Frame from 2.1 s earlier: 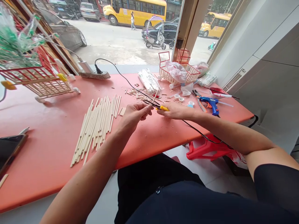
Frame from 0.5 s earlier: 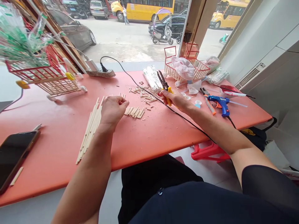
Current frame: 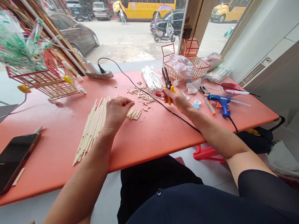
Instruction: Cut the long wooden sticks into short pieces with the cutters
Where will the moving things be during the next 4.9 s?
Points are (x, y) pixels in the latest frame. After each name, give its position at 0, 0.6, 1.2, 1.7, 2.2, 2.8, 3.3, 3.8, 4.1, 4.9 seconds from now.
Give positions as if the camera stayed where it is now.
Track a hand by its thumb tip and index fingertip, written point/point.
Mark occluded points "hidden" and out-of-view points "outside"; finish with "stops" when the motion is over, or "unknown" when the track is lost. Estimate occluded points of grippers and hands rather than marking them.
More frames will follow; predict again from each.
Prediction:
yellow-handled cutters: (169, 87) (170, 87) (162, 95) (161, 95) (160, 98) (161, 97) (159, 101) (161, 96) stops
short wooden stick piece: hidden hidden hidden hidden hidden (154, 104) (155, 107) (154, 105) (154, 107) (158, 109)
left hand: (133, 103)/(133, 106) (145, 102)/(147, 104) (152, 101)/(155, 103) (151, 101)/(154, 103) (151, 103)/(154, 106) (157, 104)/(152, 105) (163, 105)/(156, 109) (157, 107)/(155, 108) (154, 110)/(155, 112) (165, 111)/(161, 112)
right hand: (161, 87)/(163, 93) (160, 88)/(163, 93) (159, 102)/(159, 100) (156, 104)/(158, 104) (154, 110)/(157, 107) (155, 109)/(157, 106) (153, 111)/(155, 105) (155, 105)/(157, 100) (156, 104)/(158, 99) (156, 106)/(157, 101)

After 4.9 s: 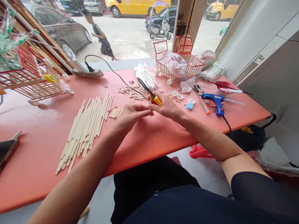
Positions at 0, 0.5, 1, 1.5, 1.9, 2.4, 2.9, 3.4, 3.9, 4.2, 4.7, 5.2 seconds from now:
yellow-handled cutters: (153, 96) (153, 94) (153, 95) (153, 95) (155, 97) (154, 103) (153, 103) (153, 103) (150, 105) (160, 88) (157, 92) (156, 95)
short wooden stick piece: (150, 110) (152, 113) (151, 111) (150, 109) (135, 92) (142, 100) (143, 100) (141, 102) hidden hidden hidden hidden
left hand: (156, 111)/(154, 112) (155, 110)/(154, 115) (155, 109)/(153, 113) (156, 108)/(153, 113) (140, 99)/(139, 101) (145, 105)/(144, 106) (146, 106)/(145, 106) (145, 104)/(144, 105) (142, 104)/(141, 107) (124, 100)/(123, 102) (116, 108)/(111, 113) (110, 111)/(110, 111)
right hand: (148, 106)/(149, 101) (147, 107)/(149, 100) (147, 104)/(148, 100) (144, 102)/(148, 99) (148, 102)/(152, 104) (149, 110)/(152, 109) (148, 110)/(151, 108) (147, 108)/(147, 107) (143, 108)/(153, 110) (151, 90)/(157, 98) (148, 95)/(156, 100) (149, 98)/(153, 100)

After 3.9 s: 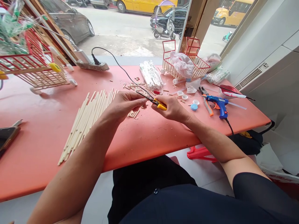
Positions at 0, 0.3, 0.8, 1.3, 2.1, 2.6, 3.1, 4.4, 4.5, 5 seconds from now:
yellow-handled cutters: (156, 103) (168, 87) (164, 91) (163, 93) (161, 95) (157, 111) (156, 110) (255, 103) (263, 103) (252, 111)
left hand: (150, 101)/(148, 104) (132, 95)/(130, 98) (121, 103)/(117, 108) (114, 106)/(115, 106) (124, 98)/(125, 100) (129, 94)/(132, 93) (129, 93)/(134, 94) (127, 92)/(129, 92) (127, 92)/(129, 93) (128, 95)/(129, 96)
right hand: (150, 105)/(159, 108) (159, 88)/(164, 97) (156, 92)/(162, 98) (156, 95)/(159, 98) (156, 98)/(158, 100) (158, 114)/(159, 112) (159, 112)/(158, 109) unknown

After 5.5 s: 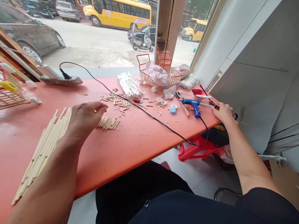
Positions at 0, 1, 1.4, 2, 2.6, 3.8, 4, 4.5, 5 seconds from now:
thin dark paintbrush: (206, 94) (212, 84) (213, 89) (210, 92) (209, 92) (207, 96) (206, 96) (208, 96) (215, 88)
right hand: (211, 108)/(218, 104) (210, 97)/(207, 96) (225, 92)/(222, 91) (219, 92)/(216, 92) (213, 94)/(211, 87) (206, 96)/(204, 96) (208, 96)/(206, 97) (210, 99)/(209, 99) (223, 92)/(221, 92)

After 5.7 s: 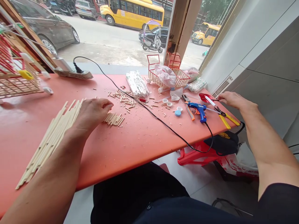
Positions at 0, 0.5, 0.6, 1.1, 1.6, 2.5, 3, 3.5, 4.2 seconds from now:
thin dark paintbrush: (216, 100) hidden hidden hidden (223, 100) stops
left hand: (111, 104)/(112, 106) (110, 104)/(111, 106) (111, 104)/(111, 106) (111, 104)/(112, 105) (97, 97)/(101, 99) (76, 125)/(78, 116) (76, 120)/(80, 113) (77, 123)/(79, 128) (123, 119)/(121, 126)
right hand: (219, 101)/(217, 101) (208, 101)/(212, 89) (208, 100)/(213, 89) (197, 96)/(198, 86) (168, 104)/(165, 104) (129, 127)/(131, 129) (130, 123)/(129, 126) (129, 124)/(128, 126) (127, 111)/(125, 111)

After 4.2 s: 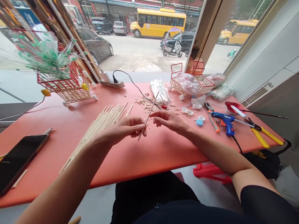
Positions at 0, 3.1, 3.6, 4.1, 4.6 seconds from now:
yellow-handled cutters: (258, 129) hidden (263, 130) (241, 128) (205, 123)
long wooden stick: (149, 116) (145, 107) (144, 107) (133, 94) (135, 97)
left hand: (149, 128)/(146, 133) (149, 111)/(146, 113) (148, 110)/(145, 113) (140, 101)/(139, 105) (144, 102)/(141, 107)

